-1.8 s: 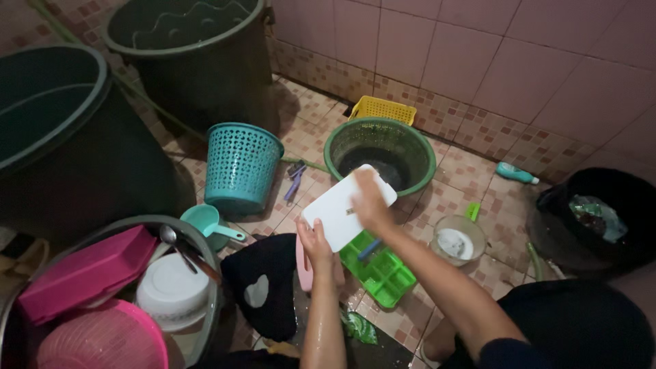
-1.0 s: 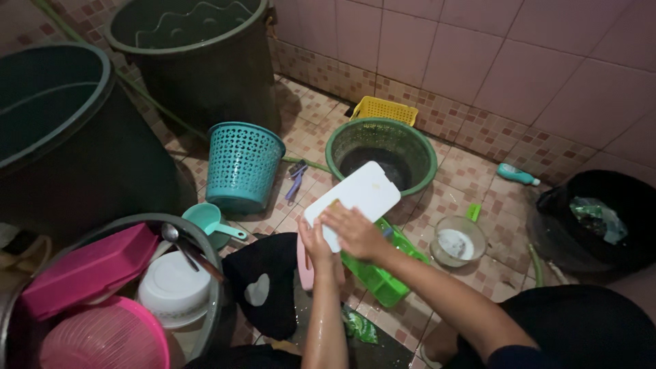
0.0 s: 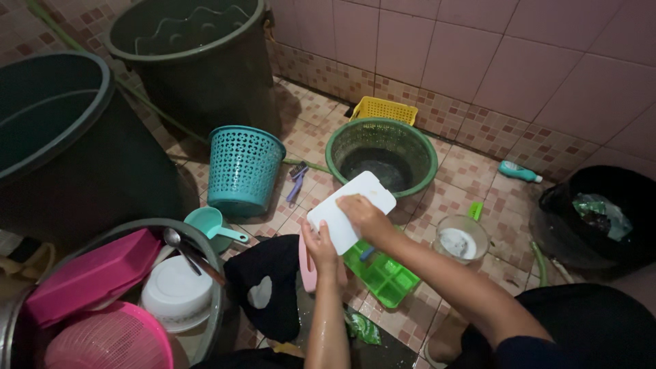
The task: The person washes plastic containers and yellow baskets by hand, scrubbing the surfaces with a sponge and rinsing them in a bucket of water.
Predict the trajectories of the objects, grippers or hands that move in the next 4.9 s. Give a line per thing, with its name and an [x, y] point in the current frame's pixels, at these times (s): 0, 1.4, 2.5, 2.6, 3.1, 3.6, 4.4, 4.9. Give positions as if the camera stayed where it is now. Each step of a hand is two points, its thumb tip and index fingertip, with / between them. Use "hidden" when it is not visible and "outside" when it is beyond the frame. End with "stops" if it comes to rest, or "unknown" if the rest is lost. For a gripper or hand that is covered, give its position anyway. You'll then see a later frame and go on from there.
white plastic lid: [350, 212] [334, 191] [362, 204] [367, 204] [360, 199] [359, 197] [386, 216] [362, 200]
left hand: [324, 223]/[315, 212] [308, 221]/[302, 214] [331, 221]/[326, 213] [337, 221]/[332, 213] [331, 220]/[324, 212] [330, 221]/[323, 213] [345, 224]/[339, 216] [322, 221]/[330, 211]
right hand: [353, 210]/[345, 194] [339, 230]/[327, 214] [358, 198]/[355, 177] [357, 198]/[358, 173] [354, 221]/[354, 190] [366, 222]/[365, 198] [355, 231]/[352, 207] [379, 224]/[368, 195]

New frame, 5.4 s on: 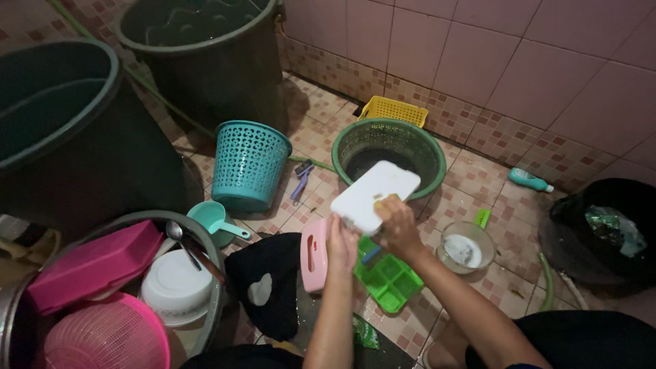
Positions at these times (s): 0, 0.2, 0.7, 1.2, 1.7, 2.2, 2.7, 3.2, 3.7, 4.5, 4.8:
white plastic lid: [375, 197] [381, 197] [390, 239] [387, 250] [315, 222] [338, 241] stops
yellow-green sponge: [383, 207] [406, 202] [416, 195] [420, 205] hidden hidden hidden hidden hidden hidden hidden
left hand: [334, 214]/[342, 205] [345, 217]/[326, 205] [366, 241]/[365, 223] [364, 248]/[361, 230] [313, 233]/[307, 228] [339, 244]/[323, 239] [370, 248]/[364, 239] [380, 245]/[376, 235] [379, 243]/[375, 234] [376, 242]/[372, 235] [379, 236]/[370, 224]
right hand: [375, 229]/[377, 206] [386, 207]/[402, 183] [430, 182]/[402, 188] [418, 195]/[420, 193] [434, 228]/[441, 221] [451, 229]/[455, 229] [447, 261]/[454, 256] [442, 250]/[446, 245] [439, 255]/[446, 254] [441, 256]/[446, 259] [446, 239]/[449, 245]

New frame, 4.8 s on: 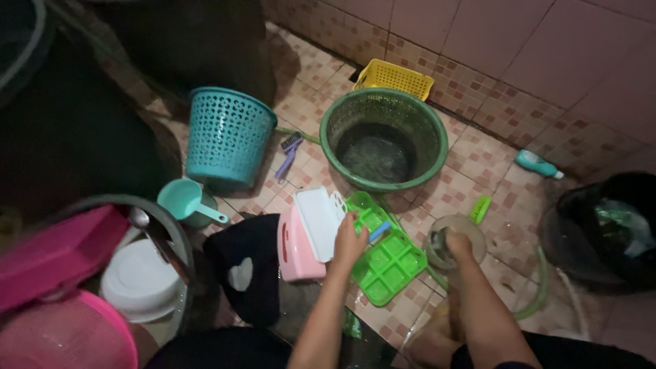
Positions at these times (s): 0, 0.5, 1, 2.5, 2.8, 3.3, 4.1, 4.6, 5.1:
yellow perforated basket: [394, 81] [394, 81] [394, 81] [414, 183] [416, 180] [414, 184] [420, 165] [426, 171] [424, 169]
round green plastic basket: [383, 140] [376, 136] [334, 125] [320, 123] stops
dark gray scrub brush: hidden hidden hidden hidden hidden [459, 183] [413, 202] [420, 193] [413, 207]
left hand: [367, 226]/[358, 212] [395, 198]/[392, 175] [343, 180]/[340, 170] [407, 222]/[415, 209] [399, 214]/[392, 201] [403, 209]/[403, 203] [403, 205]/[398, 191] [403, 206]/[400, 198] [399, 201]/[397, 192]
right hand: [441, 227]/[445, 232] [461, 217]/[481, 217] [448, 150]/[452, 144] [438, 259]/[437, 244] [446, 256]/[448, 252] [461, 186]/[462, 185] [413, 213]/[409, 201] [423, 197]/[418, 190] [418, 215]/[411, 205]

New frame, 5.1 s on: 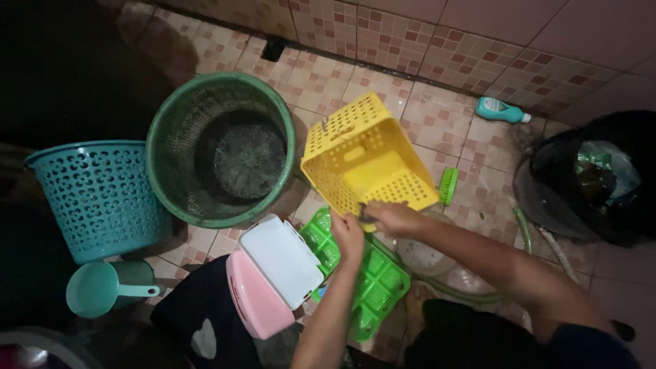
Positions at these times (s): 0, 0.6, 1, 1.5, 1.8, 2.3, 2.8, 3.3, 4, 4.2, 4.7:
yellow perforated basket: [369, 162] [384, 153] [372, 166] [366, 164] [358, 152] [351, 145] [327, 151] [326, 156] [322, 142] [310, 147] [317, 148]
dark gray scrub brush: [367, 213] [392, 160] [401, 177] [405, 193] [392, 191] [372, 201] [366, 221] [378, 210] [387, 208] [373, 221] [396, 176]
left hand: [349, 214]/[344, 202] [358, 212]/[353, 203] [349, 216]/[344, 201] [337, 213]/[324, 192] [358, 217]/[350, 202] [351, 219]/[337, 200] [358, 216]/[358, 203] [359, 216]/[357, 201] [357, 212]/[352, 193] stops
right hand: [375, 222]/[364, 211] [382, 183]/[380, 177] [391, 199]/[392, 196] [397, 219]/[395, 204] [396, 210]/[390, 200] [385, 225]/[376, 203] [377, 223]/[371, 216] [385, 216]/[380, 202] [394, 221]/[384, 209] [389, 230]/[374, 216] [393, 200]/[386, 191]

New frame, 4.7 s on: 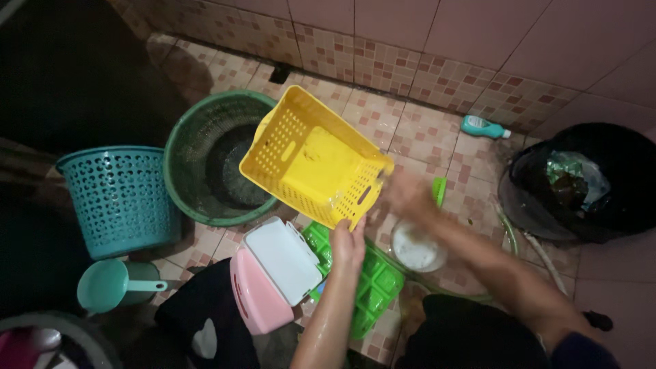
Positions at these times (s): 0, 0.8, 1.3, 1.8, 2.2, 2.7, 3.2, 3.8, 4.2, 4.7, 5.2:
yellow perforated basket: [317, 159] [312, 161] [334, 139] [309, 158] [317, 159] [310, 156] [297, 156] [330, 157] [347, 157] [351, 160] [358, 168]
dark gray scrub brush: [385, 178] [400, 170] [396, 182] [386, 202] [380, 201] [371, 215] [389, 202] [385, 189] [389, 176] [388, 190] [394, 189]
left hand: [349, 218]/[346, 203] [345, 220]/[342, 206] [344, 206]/[349, 202] [354, 212]/[355, 197] [354, 215]/[354, 201] [355, 209]/[356, 198] [350, 207]/[346, 194] [366, 216]/[367, 203] [364, 218]/[367, 207] [361, 217]/[364, 205] [362, 222]/[364, 213]
right hand: [383, 200]/[376, 191] [400, 169]/[400, 160] [386, 181]/[389, 175] [389, 198]/[391, 192] [384, 215]/[381, 210] [374, 217]/[379, 214] [382, 213]/[386, 208] [386, 189]/[391, 186] [389, 179]/[395, 176] [395, 182]/[400, 178] [403, 186]/[403, 181]

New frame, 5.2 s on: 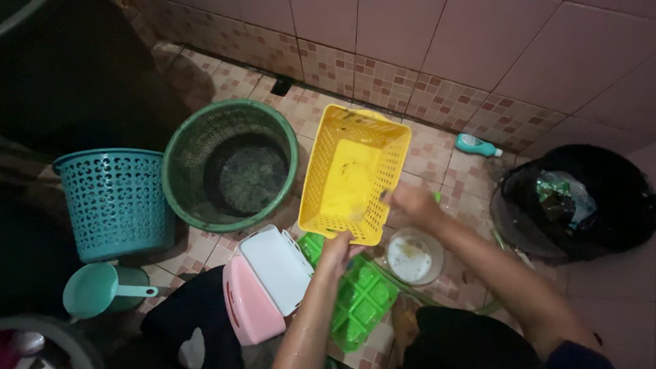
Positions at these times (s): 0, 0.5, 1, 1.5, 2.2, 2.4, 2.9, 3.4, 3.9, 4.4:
yellow perforated basket: [354, 176] [363, 188] [350, 183] [361, 176] [369, 179] [368, 172] [374, 176] [370, 181] [369, 190] [354, 181]
dark gray scrub brush: [388, 198] [417, 237] [404, 250] [309, 221] [327, 162] [318, 213] [312, 207] [321, 181] [369, 115] [388, 154]
left hand: [356, 231]/[359, 221] [347, 242]/[350, 233] [344, 235]/[348, 228] [357, 224]/[368, 226] [364, 233]/[369, 225] [358, 230]/[364, 225] [361, 234]/[367, 228] [358, 237]/[362, 231] [360, 241]/[366, 235] [351, 236]/[359, 231]
right hand: [398, 196]/[398, 191] [413, 228]/[412, 221] [396, 256]/[399, 257] [319, 221]/[315, 213] [334, 164]/[339, 164] [320, 210]/[319, 205] [316, 201]/[320, 199] [328, 173]/[323, 174] [360, 116]/[363, 120] [385, 141]/[399, 132]

